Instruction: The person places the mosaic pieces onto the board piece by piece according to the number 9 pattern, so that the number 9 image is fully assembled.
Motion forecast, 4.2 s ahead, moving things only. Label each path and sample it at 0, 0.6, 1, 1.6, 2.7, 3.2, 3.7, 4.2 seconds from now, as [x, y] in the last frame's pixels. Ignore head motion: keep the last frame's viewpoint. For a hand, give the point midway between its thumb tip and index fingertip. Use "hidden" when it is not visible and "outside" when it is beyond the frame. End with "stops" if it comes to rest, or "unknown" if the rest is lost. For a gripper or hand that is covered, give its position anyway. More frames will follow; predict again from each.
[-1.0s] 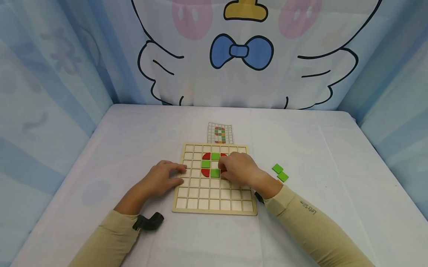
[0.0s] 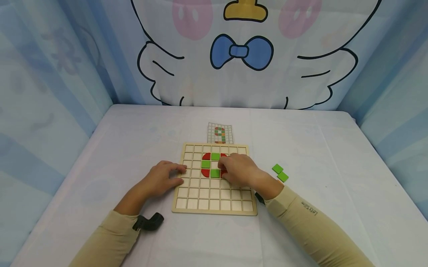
red quarter-circle tile: [223, 173] [225, 173] [226, 173] [226, 173] [226, 173] [227, 174] [231, 173] [241, 171]
right hand: [223, 172] [225, 173] [224, 174] [225, 173] [226, 175] [227, 174] [232, 174] [242, 172]

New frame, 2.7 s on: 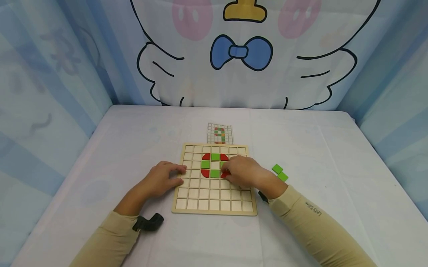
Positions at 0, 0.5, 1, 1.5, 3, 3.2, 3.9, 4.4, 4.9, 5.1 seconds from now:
red quarter-circle tile: [226, 174] [227, 174] [231, 174] [241, 171] [258, 172] stops
right hand: [226, 176] [227, 175] [232, 175] [242, 172] [259, 172] [260, 170] [271, 168] [273, 168] stops

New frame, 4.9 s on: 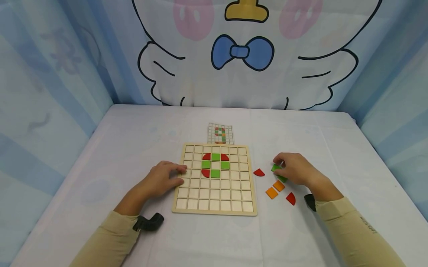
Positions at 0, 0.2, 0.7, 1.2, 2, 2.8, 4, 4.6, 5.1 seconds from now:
green square tile: [276, 168] [276, 168] [271, 164] [260, 164] [239, 168] [229, 171] [226, 173] stops
right hand: [275, 167] [274, 167] [270, 164] [260, 164] [239, 167] [228, 170] stops

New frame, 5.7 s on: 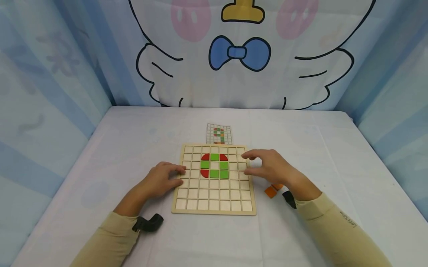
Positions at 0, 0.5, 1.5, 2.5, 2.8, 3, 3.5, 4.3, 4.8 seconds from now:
green square tile: hidden hidden [282, 176] [280, 175] [280, 174] [279, 174] [273, 172] [244, 173] [232, 177]
right hand: [245, 164] [265, 167] [279, 174] [280, 174] [279, 174] [279, 174] [273, 172] [245, 173] [233, 177]

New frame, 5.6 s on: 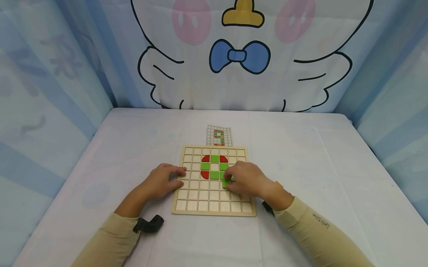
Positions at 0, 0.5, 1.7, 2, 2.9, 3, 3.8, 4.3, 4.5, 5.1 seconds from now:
right hand: [228, 183] [227, 184] [226, 185] [225, 185] [225, 185] [225, 185] [232, 172] [241, 166] [246, 166] [256, 168]

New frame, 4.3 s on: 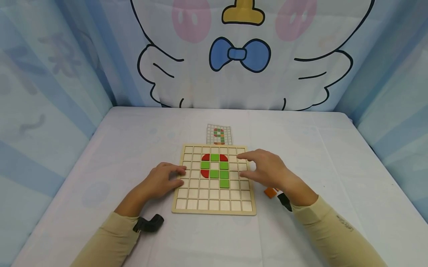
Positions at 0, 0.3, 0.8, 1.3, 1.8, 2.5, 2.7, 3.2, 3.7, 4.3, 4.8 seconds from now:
orange square tile: [278, 185] [278, 185] [278, 185] [278, 185] [277, 184] [277, 182] [277, 181] [275, 177] [266, 174] [251, 174] [243, 178]
right hand: [241, 165] [247, 165] [256, 167] [265, 172] [270, 176] [272, 177] [273, 178] [271, 174] [264, 172] [249, 173] [241, 177]

